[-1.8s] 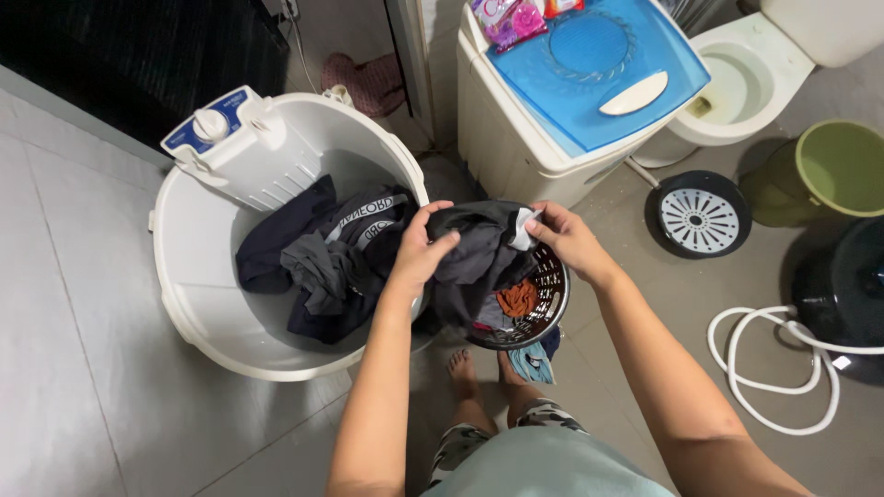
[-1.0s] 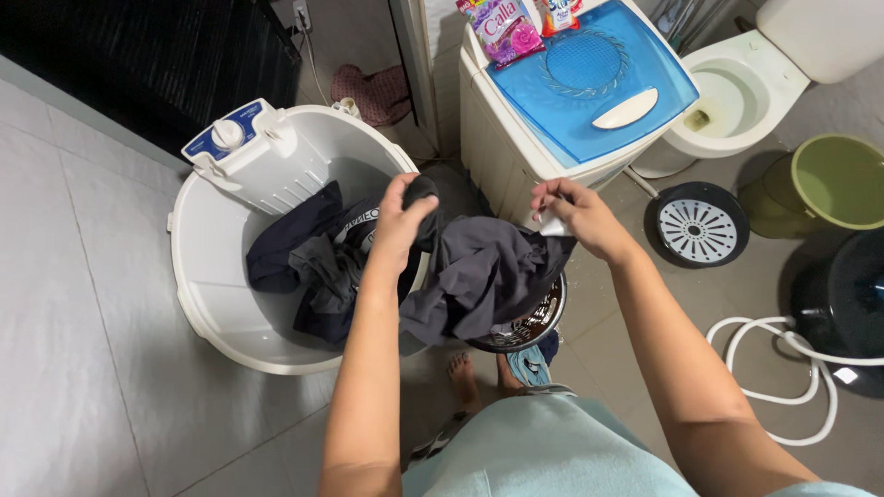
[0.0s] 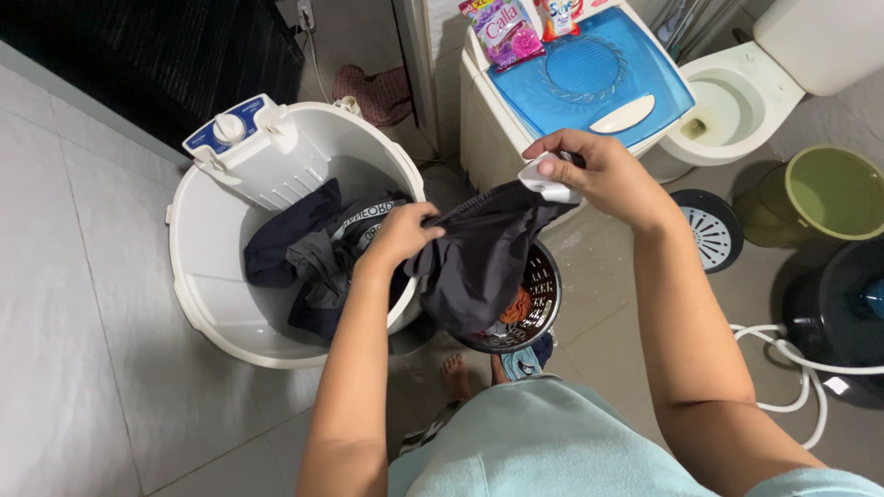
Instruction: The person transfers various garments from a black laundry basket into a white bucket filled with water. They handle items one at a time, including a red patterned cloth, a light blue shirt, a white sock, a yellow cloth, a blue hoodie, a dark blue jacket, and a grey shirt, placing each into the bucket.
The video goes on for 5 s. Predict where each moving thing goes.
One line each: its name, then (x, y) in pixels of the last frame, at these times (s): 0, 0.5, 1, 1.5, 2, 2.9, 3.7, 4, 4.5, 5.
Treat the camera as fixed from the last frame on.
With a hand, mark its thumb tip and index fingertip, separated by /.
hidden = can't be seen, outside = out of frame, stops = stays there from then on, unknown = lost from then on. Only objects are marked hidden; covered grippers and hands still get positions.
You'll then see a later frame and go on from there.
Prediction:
dark grey shorts with white tag: (481, 251) (468, 210) (367, 192) (335, 244) (375, 276) stops
light blue underwear: (519, 364) (519, 364) (519, 364) (519, 364) (519, 364) (519, 364) (519, 364) (519, 364) (515, 360) (548, 365)
left hand: (442, 235)/(437, 216) (372, 184)/(365, 165) (217, 116)/(202, 100) (269, 230)/(259, 223) (370, 261)/(365, 256) (516, 351)/(499, 324) (500, 336)/(486, 316) (499, 328)/(490, 311) (494, 326)/(489, 314) (523, 334)/(531, 325)
right hand: (535, 169)/(527, 158) (572, 141)/(566, 142) (459, 127)/(471, 109) (389, 193)/(386, 172) (433, 220)/(432, 199) (555, 329)/(548, 305) (538, 350)/(526, 344) (522, 365)/(507, 341) (520, 354)/(518, 344) (550, 326)/(545, 323)

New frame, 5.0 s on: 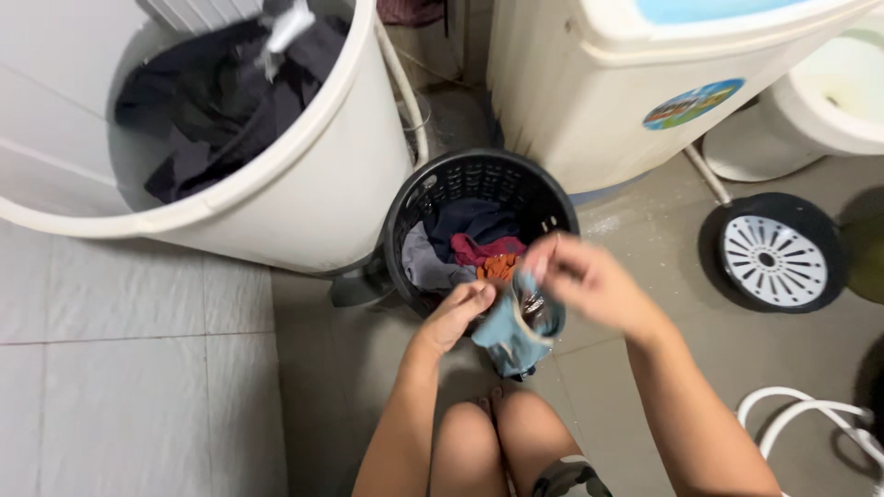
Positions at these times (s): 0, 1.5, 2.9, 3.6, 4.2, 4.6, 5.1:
light blue underwear: (517, 329) (186, 67) (268, 128) stops
navy briefs with lettered waistband: (525, 346) (525, 346) (507, 346) (520, 361) (477, 192) (475, 147) (477, 149)
left hand: (498, 297)/(515, 287) (137, 76)/(122, 38) (457, 290)/(462, 275) (484, 337)/(506, 299) (443, 198)/(414, 157) (418, 115)/(432, 132) (384, 49)/(413, 66)
right hand: (542, 277)/(535, 271) outside (500, 363)/(506, 337) (558, 339)/(549, 326) (541, 127)/(529, 98) (566, 35)/(574, 14) (560, 118)/(560, 122)

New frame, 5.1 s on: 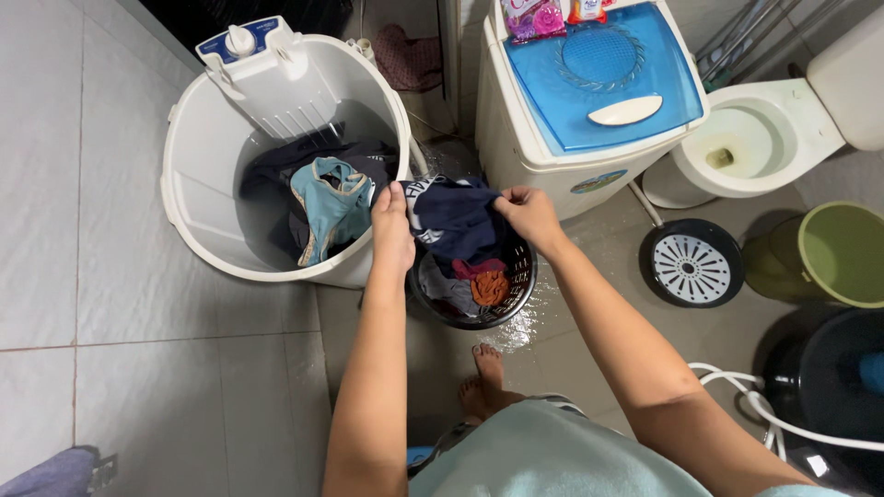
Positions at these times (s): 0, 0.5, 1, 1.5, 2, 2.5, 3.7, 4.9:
navy briefs with lettered waistband: (452, 217) (454, 189) (455, 201) (425, 207) (422, 213) (421, 214) (419, 229) (390, 209)
left hand: (398, 180)/(413, 183) (407, 201)/(422, 215) (399, 227)/(384, 221) (355, 186)/(379, 180) (361, 194)/(372, 196) (414, 208)/(377, 168) (396, 216)/(388, 192) (354, 205)/(348, 188)
right hand: (498, 203)/(500, 202) (503, 163)/(502, 172) (526, 161)/(506, 164) (470, 197)/(473, 189) (481, 189)/(477, 192) (473, 172)/(468, 183) (433, 167)/(428, 173) (405, 149)/(401, 158)

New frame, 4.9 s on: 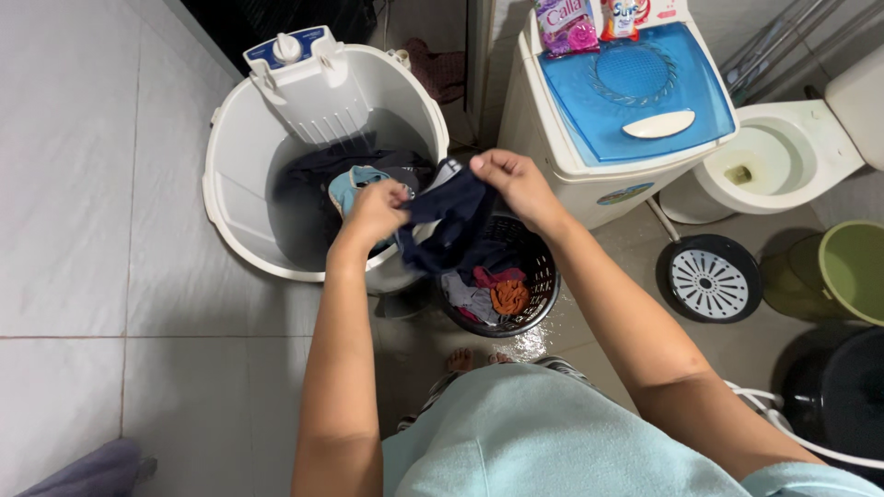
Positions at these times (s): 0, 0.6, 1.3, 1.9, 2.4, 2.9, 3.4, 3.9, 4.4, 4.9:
navy briefs with lettered waistband: (449, 218) (397, 181) (315, 169) (354, 214) stops
large navy garment with logo: hidden (470, 245) (470, 245) (470, 245) (470, 245) (476, 245) (473, 244) (465, 234) (465, 217) (487, 181)
left hand: (410, 213)/(404, 196) (372, 133)/(381, 126) (267, 139)/(263, 136) (408, 221)/(408, 213) (462, 248)/(460, 238) (450, 251)/(450, 243) (460, 277)/(457, 257) (463, 264)/(464, 256) (480, 228)/(478, 214) (486, 246)/(474, 200)
right hand: (474, 161)/(467, 169) (442, 156)/(440, 151) (390, 174)/(391, 162) (471, 212)/(472, 210) (486, 264)/(484, 255) (464, 269)/(462, 250) (474, 260)/(475, 257) (471, 246)/(473, 244) (515, 252)/(507, 192) (517, 200)/(512, 181)

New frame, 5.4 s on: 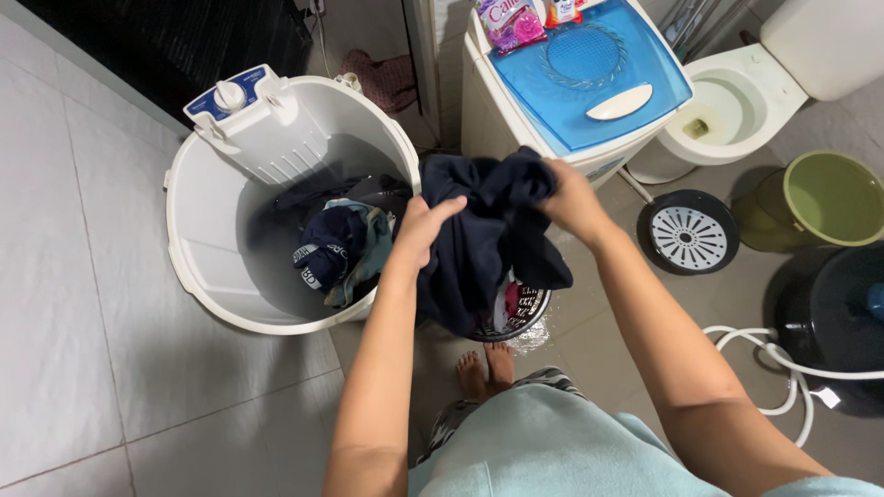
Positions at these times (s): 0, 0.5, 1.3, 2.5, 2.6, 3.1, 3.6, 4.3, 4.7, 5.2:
large navy garment with logo: (483, 237) (492, 247) (503, 222) (514, 242) (529, 243) (481, 231) (427, 236) (464, 216) (375, 179) (266, 149)
left hand: (460, 200)/(460, 192) (464, 182)/(458, 175) (440, 208)/(432, 193) (500, 203)/(443, 132) (528, 210)/(477, 136) (391, 167)/(391, 140) (344, 168)/(340, 148) (418, 212)/(358, 139) (349, 159)/(309, 144) (238, 147)/(201, 134)
right hand: (525, 200)/(530, 163) (529, 247)/(499, 195) (535, 159)/(517, 161) (507, 162)/(491, 132) (505, 152)/(492, 118) (557, 203)/(545, 175) (481, 230)/(482, 210) (408, 154)/(408, 120) (450, 137)/(431, 55) (396, 228)/(408, 214)

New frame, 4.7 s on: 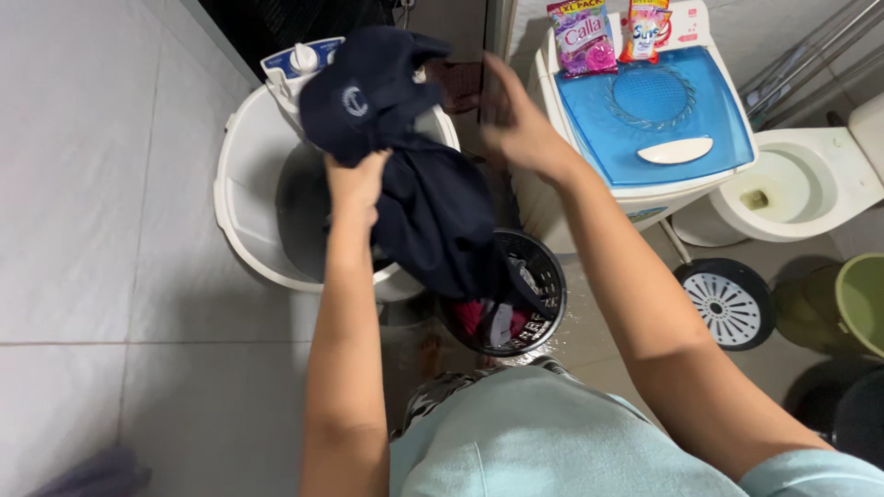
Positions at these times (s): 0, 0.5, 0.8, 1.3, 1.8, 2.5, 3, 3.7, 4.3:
large navy garment with logo: (407, 166) (329, 122) (350, 174) (275, 102) (317, 155) (333, 183) (341, 186) stops
left hand: (388, 143)/(356, 121) (290, 109)/(261, 90) (296, 168)/(271, 146) (333, 179)/(332, 157) (314, 160)/(331, 156) (337, 189)/(340, 190) (337, 184)/(341, 189) (338, 180)/(343, 194) (358, 207)/(350, 208)
right hand: (489, 144)/(489, 62) (419, 221)/(434, 211) (384, 149)/(385, 126) (288, 70)/(278, 33) (372, 133)/(377, 110) (380, 174)/(397, 141) (392, 182)/(410, 152) (393, 192)/(391, 176) (411, 209)/(406, 191)

